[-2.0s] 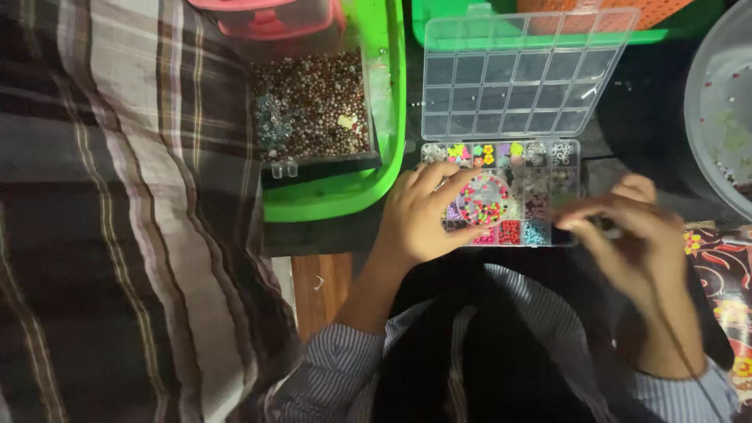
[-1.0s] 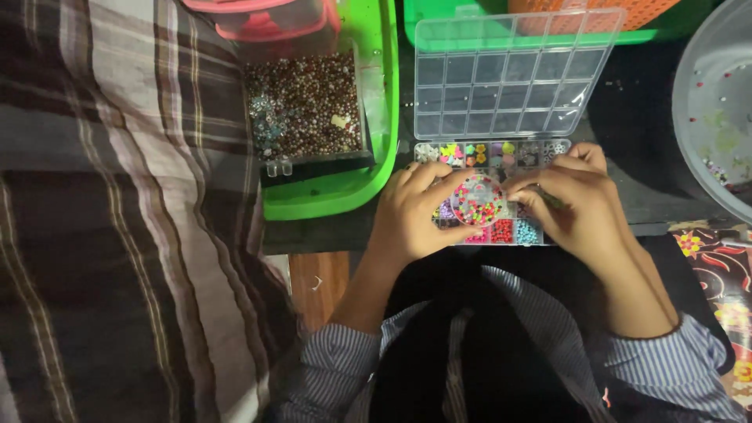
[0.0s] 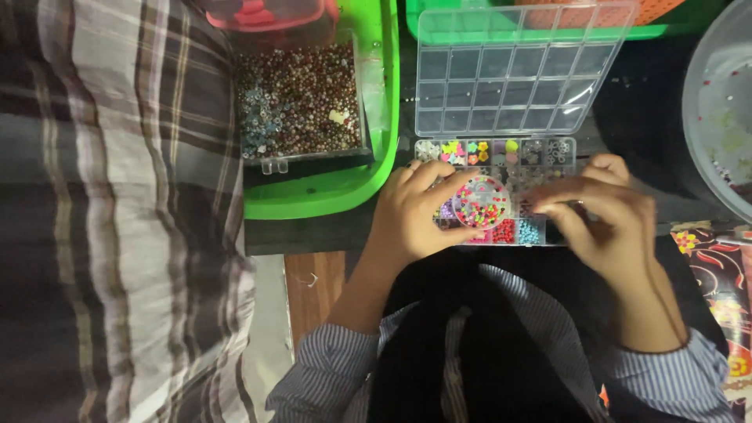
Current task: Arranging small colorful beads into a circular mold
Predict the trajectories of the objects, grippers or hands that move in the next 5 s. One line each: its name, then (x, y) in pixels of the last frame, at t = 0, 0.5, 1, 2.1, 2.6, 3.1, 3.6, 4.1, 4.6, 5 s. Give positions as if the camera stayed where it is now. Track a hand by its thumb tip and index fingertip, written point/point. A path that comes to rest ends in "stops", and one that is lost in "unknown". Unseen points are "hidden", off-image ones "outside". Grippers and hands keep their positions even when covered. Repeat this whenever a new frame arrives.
large gray bowl with leftover beads: (724, 108) (724, 108) (724, 108) (724, 108) (724, 108) (724, 108) outside outside outside outside
thin metal tweezers: (552, 204) (526, 194) (539, 202) (523, 208) (529, 204) (595, 225) (679, 215) (685, 190) (667, 197) (652, 203)
right hand: (535, 209)/(535, 211) (511, 202)/(514, 200) (509, 211)/(516, 210) (511, 218)/(515, 220) (514, 215)/(516, 211) (586, 234)/(597, 222) (667, 212)/(660, 202) (667, 196)/(659, 196) (594, 213)/(596, 215) (579, 206)/(569, 211)

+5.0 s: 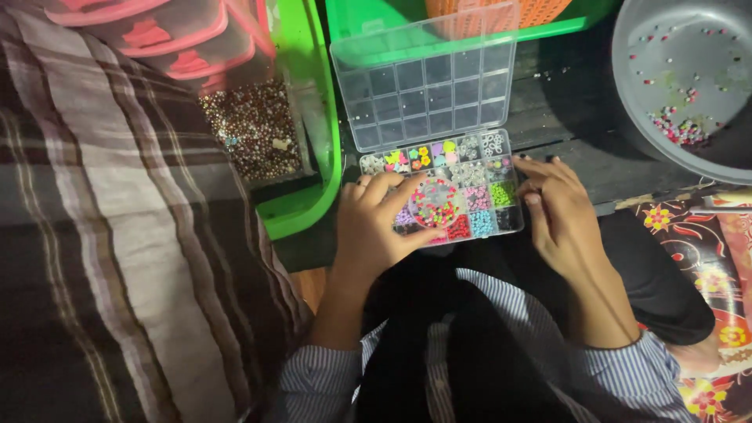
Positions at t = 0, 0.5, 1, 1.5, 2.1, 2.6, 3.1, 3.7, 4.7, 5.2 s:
small round clear mold with colorful beads: (436, 203) (442, 209) (434, 219) (434, 217) (434, 218) (437, 216) stops
thin metal tweezers: (593, 179) (574, 189) (459, 201) (458, 216) (451, 221) (554, 232) (481, 221) (468, 220) (533, 218) (481, 229)
left hand: (445, 233)/(427, 176) (450, 244)/(435, 183) (447, 250)/(427, 192) (450, 247)/(425, 190) (450, 245)/(421, 194) stops
right hand: (527, 192)/(521, 198) (571, 194)/(568, 202) (434, 202)/(438, 201) (431, 206)/(440, 213) (441, 216)/(447, 226) (551, 243)/(550, 229) (480, 224)/(493, 210) (467, 226)/(467, 210) (539, 224)/(553, 206) (474, 232)/(487, 218)

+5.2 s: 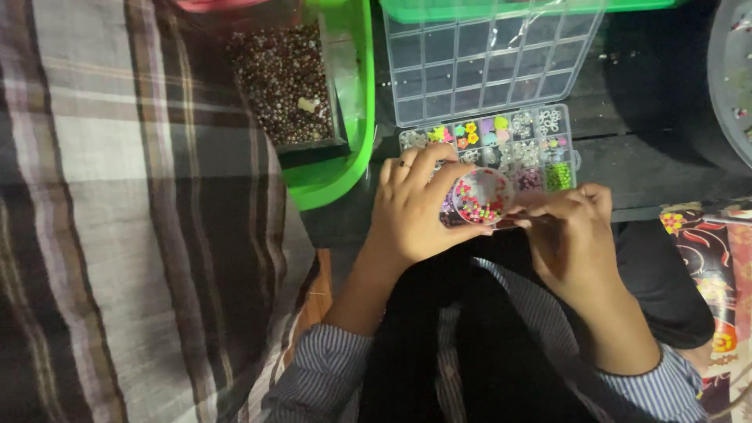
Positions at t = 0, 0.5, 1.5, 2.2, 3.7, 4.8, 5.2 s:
thin metal tweezers: (526, 217) (520, 211) (529, 210) (527, 188) (516, 185) (508, 206) (525, 200)
right hand: (516, 219)/(539, 207) (522, 222)/(512, 203) (524, 219)/(528, 207) (519, 188)/(517, 180) (515, 195)/(505, 183) (506, 209)/(495, 203) (523, 207)/(507, 193)

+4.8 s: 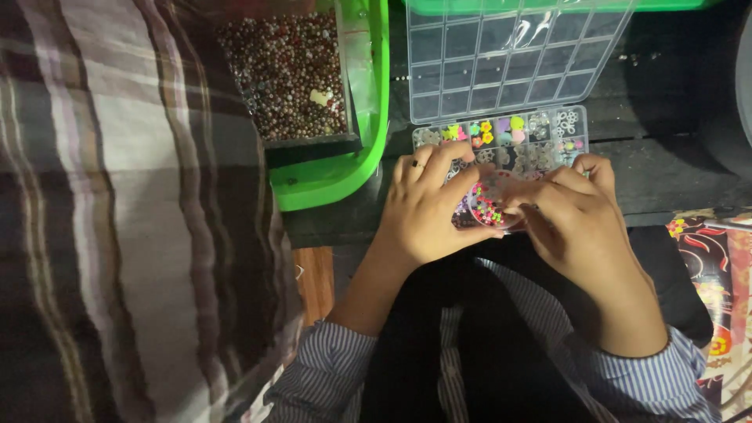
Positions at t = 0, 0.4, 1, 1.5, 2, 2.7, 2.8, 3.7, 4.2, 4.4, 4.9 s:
thin metal tweezers: (524, 208) (542, 203) (545, 189) (539, 191) (592, 199) (591, 200) (600, 199) (526, 219) (521, 221) (520, 221) (532, 212)
right hand: (521, 211)/(512, 205) (539, 210)/(524, 195) (546, 195)/(532, 185) (541, 201)/(531, 193) (589, 207)/(582, 194) (585, 203)/(586, 194) (597, 206)/(593, 195) (527, 225)/(519, 214) (523, 223)/(516, 215) (526, 225)/(517, 216) (526, 221)/(519, 209)

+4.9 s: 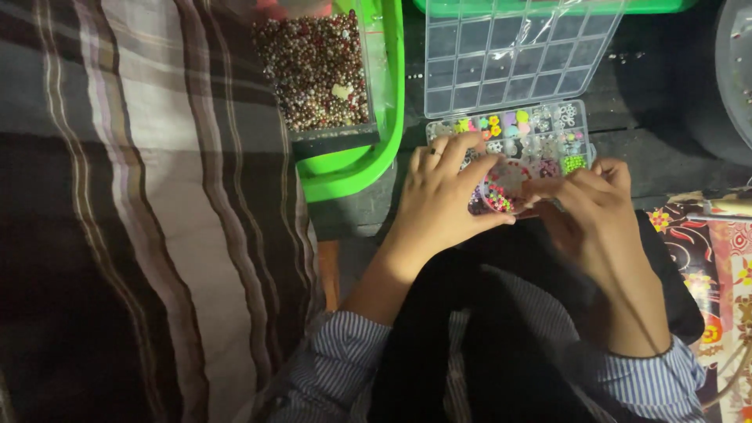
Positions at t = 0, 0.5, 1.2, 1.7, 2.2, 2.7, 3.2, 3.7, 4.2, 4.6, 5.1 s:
small round clear mold with colorful beads: (506, 188) (499, 188) (500, 186) (502, 184) (497, 185) (500, 185) (500, 187) (493, 184) (498, 187) (503, 187) (491, 189)
thin metal tweezers: (538, 201) (534, 205) (523, 210) (602, 196) (522, 201) (559, 203) (550, 204) (499, 192) (532, 195) (602, 195) (499, 189)
left hand: (509, 218)/(498, 158) (500, 221)/(492, 158) (503, 219)/(491, 157) (501, 218)/(495, 157) (502, 217)/(481, 163) (498, 216)/(490, 156) (499, 218)/(488, 161) (497, 213)/(487, 158) (502, 215)/(480, 167) (501, 219)/(496, 157) (501, 212)/(491, 159)
right hand: (533, 210)/(526, 198) (533, 209)/(527, 204) (521, 214)/(521, 204) (607, 200)/(600, 193) (520, 206)/(515, 196) (559, 208)/(547, 197) (539, 205)/(534, 198) (492, 205)/(490, 187) (528, 203)/(520, 190) (601, 202)/(596, 192) (493, 192)/(490, 184)

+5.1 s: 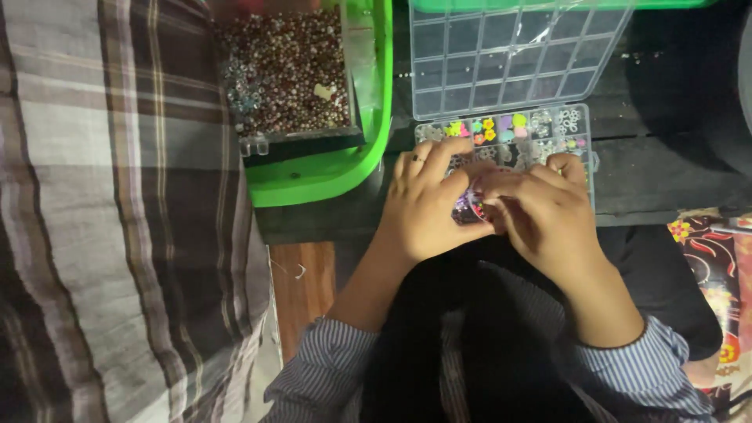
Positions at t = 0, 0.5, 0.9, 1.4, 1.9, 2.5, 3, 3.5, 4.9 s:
small round clear mold with colorful beads: (486, 197) (486, 197) (487, 197) (499, 194) (497, 191) (499, 190) (500, 191) (495, 186) (470, 161)
thin metal tweezers: (496, 199) (503, 193) (507, 195) (603, 206) (503, 216) hidden hidden (547, 205) (499, 217)
left hand: (497, 222)/(488, 165) (493, 227)/(477, 176) (493, 232)/(482, 174) (496, 228)/(491, 164) (492, 226)/(487, 163) (500, 228)/(489, 161) (501, 228)/(493, 164) (501, 218)/(486, 155) (476, 196)/(454, 133)
right hand: (489, 201)/(486, 194) (495, 201)/(491, 188) (498, 200)/(497, 190) (604, 208)/(620, 199) (497, 222)/(496, 215) (504, 224)/(497, 213) (498, 224)/(499, 218) (528, 208)/(537, 201) (489, 213)/(489, 211)

